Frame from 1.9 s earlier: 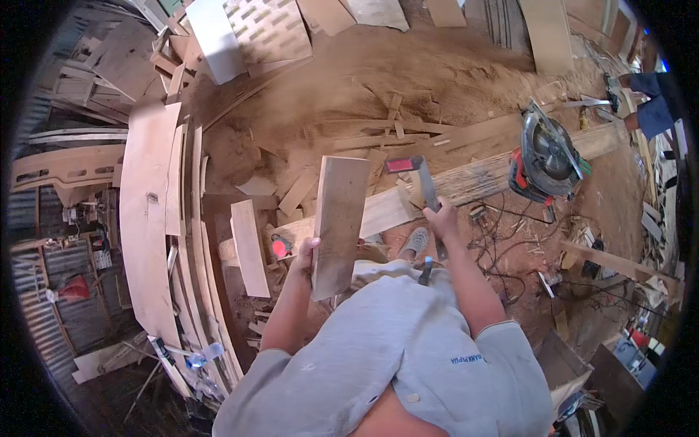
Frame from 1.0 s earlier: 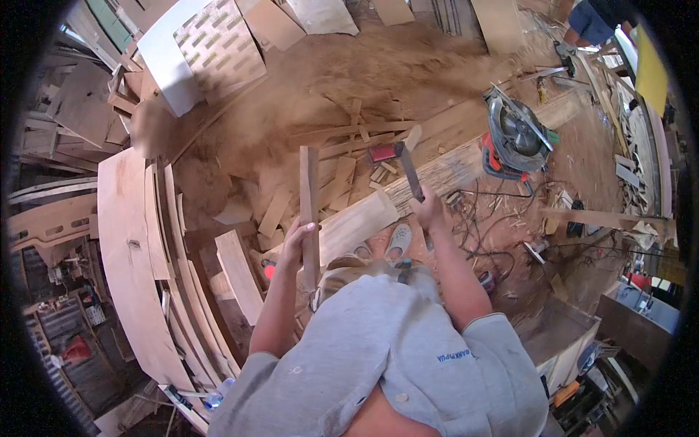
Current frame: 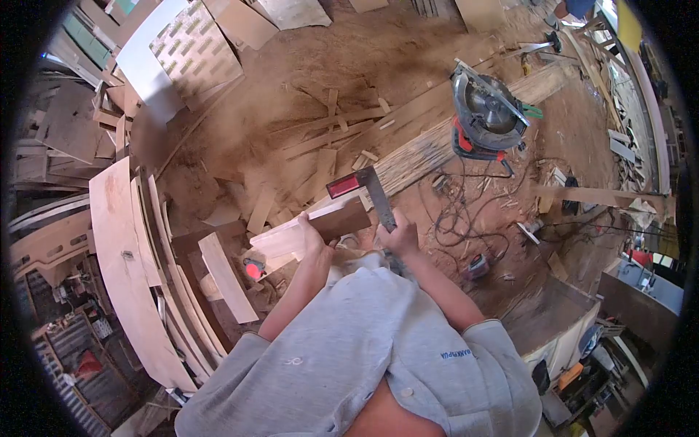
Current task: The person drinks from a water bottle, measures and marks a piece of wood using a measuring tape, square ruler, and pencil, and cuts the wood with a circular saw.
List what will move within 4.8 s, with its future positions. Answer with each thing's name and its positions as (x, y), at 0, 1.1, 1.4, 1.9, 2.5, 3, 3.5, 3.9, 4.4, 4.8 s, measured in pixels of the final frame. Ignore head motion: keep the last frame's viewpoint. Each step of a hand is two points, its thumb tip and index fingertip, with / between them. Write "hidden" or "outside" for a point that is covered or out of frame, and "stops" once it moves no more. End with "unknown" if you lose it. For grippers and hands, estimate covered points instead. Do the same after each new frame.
short wooden plank: (312, 231) (321, 216) (320, 226) (307, 226) (321, 223) (320, 225) (318, 224) stops
red-handled square ruler: (374, 192) (364, 192) (358, 187) stops
pencil: hidden hidden hidden (381, 213) (413, 203) (396, 187) (375, 183) (391, 206) (362, 166) (383, 193)
left hand: (302, 211)/(318, 215) (333, 233)/(313, 197) (339, 240)/(314, 205) (337, 202)/(314, 180) (339, 187)/(330, 175) stops
right hand: (383, 223)/(393, 221) (375, 221)/(384, 214) (365, 215)/(381, 209) (371, 207)/(381, 217) (405, 195)/(402, 209) (391, 180)/(385, 178) (368, 181)/(364, 174) (381, 203)/(377, 196) (355, 168)/(354, 165) (376, 195)/(378, 192)

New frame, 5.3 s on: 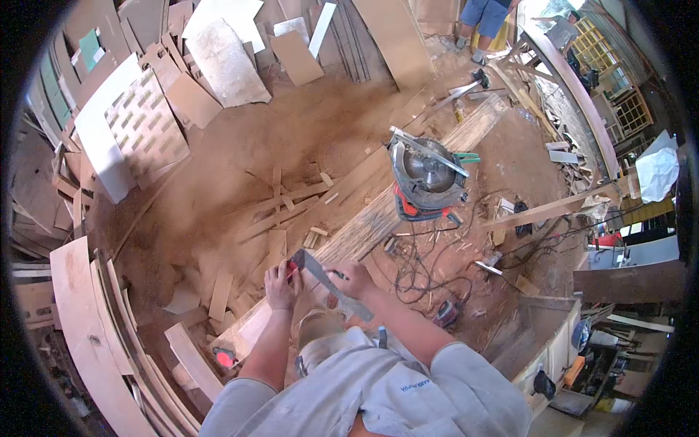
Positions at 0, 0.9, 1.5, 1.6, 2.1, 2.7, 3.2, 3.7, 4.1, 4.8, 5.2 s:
short wooden plank: (277, 306) (278, 305) (281, 304) (279, 304) (279, 308) (287, 303) (286, 304) (288, 302) (293, 302) (310, 288) (305, 293)
red-handled square ruler: (317, 270) (318, 272) (317, 271) (318, 271) (319, 273) (386, 236) (431, 274) (517, 224) (496, 145) (484, 136) (480, 141)
pencil: (337, 274) (350, 285) (329, 259) (332, 266) (350, 293) (391, 277) (443, 320) (505, 259) hidden hidden hidden
left hand: (296, 271)/(286, 261) (296, 270)/(287, 260) (297, 271)/(286, 260) (296, 271)/(286, 260) (297, 272)/(287, 261) (299, 274)/(283, 262) (299, 274)/(286, 265) (300, 273)/(288, 265) (300, 270)/(283, 268) (334, 259)/(312, 258) (327, 267)/(301, 268)
right hand: (330, 274)/(327, 269) (340, 285)/(339, 283) (320, 259)/(315, 255) (324, 266)/(319, 261) (342, 298)/(349, 293) (378, 270)/(390, 274) (428, 313)/(439, 319) (498, 247)/(503, 253) (485, 155)/(488, 156) (471, 145)/(470, 143) (462, 143)/(462, 141)

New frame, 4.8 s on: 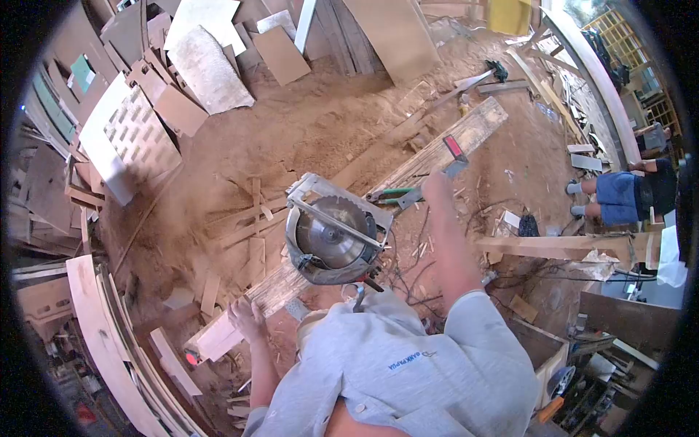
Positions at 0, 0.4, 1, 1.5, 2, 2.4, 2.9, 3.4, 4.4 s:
red-handled square ruler: (453, 167) (451, 170) (440, 176) stops
red and silver circular saw: (333, 235) (333, 235) (333, 235) (333, 235) (339, 234) (340, 231) (338, 236) (294, 344) (270, 345)
left hand: (254, 304)/(235, 301) (248, 310)/(228, 307) (242, 332)/(221, 308) (245, 334)/(228, 305) (239, 334)/(218, 312) (238, 341)/(214, 315) (241, 340)/(214, 314) (232, 326)/(214, 316) (238, 321)/(221, 310)
right hand: (430, 181)/(432, 177) (424, 174)/(426, 169) (376, 304)/(382, 299) (304, 309)/(299, 291) (325, 274)/(323, 250) (329, 273)/(325, 250) (330, 274)/(321, 257) (306, 360)/(311, 353) (302, 344)/(287, 347)

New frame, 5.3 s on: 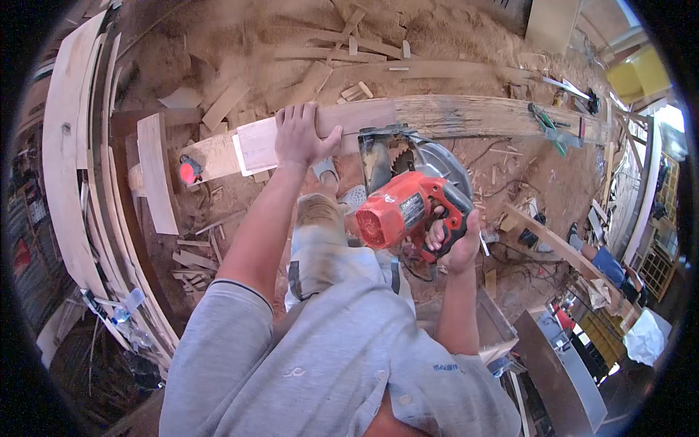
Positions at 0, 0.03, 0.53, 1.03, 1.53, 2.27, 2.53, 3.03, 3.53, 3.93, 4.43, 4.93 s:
right hand: (480, 210)/(438, 210) (481, 209)/(438, 209) (481, 208)/(440, 212) (478, 211)/(439, 212) (453, 207)/(439, 211) (454, 205)/(441, 210) (455, 204)/(441, 209) stops

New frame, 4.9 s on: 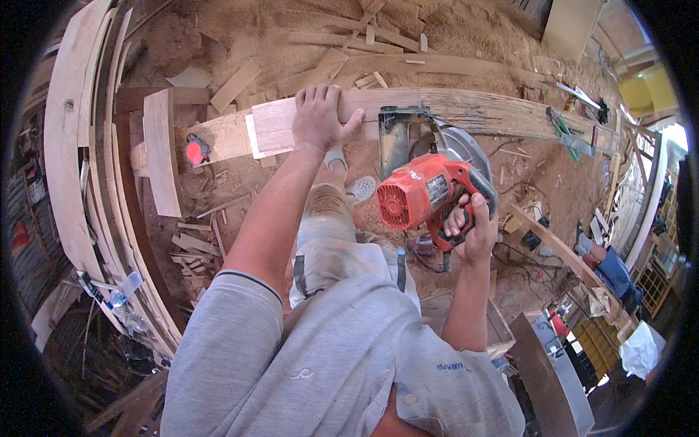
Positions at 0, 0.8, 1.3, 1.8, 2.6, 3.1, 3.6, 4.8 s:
red and silver circular saw: (435, 178) (436, 175) (436, 172) (436, 169) (437, 166) (436, 163) (436, 160) (436, 151)
right hand: (480, 195)/(464, 199) (481, 190)/(465, 194) (481, 186)/(465, 191) (481, 184)/(466, 189) (481, 180)/(465, 187) (483, 179)/(466, 185) (483, 174)/(466, 181) (484, 165)/(467, 172)

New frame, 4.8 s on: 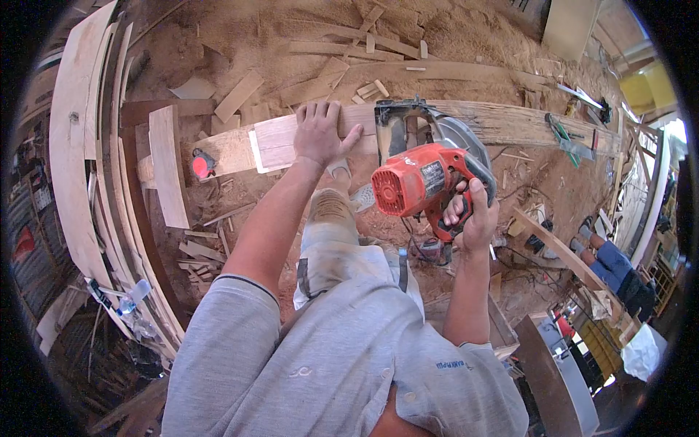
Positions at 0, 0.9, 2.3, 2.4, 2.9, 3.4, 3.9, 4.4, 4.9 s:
red and silver circular saw: (431, 167) (432, 161) (434, 149) (433, 148) (434, 145) (433, 141) (433, 137) (433, 134) (432, 129)
right hand: (477, 180)/(462, 186) (477, 172)/(463, 180) (480, 159)/(465, 167) (479, 158)/(464, 166) (480, 155)/(465, 163) (479, 151)/(464, 159) unknown

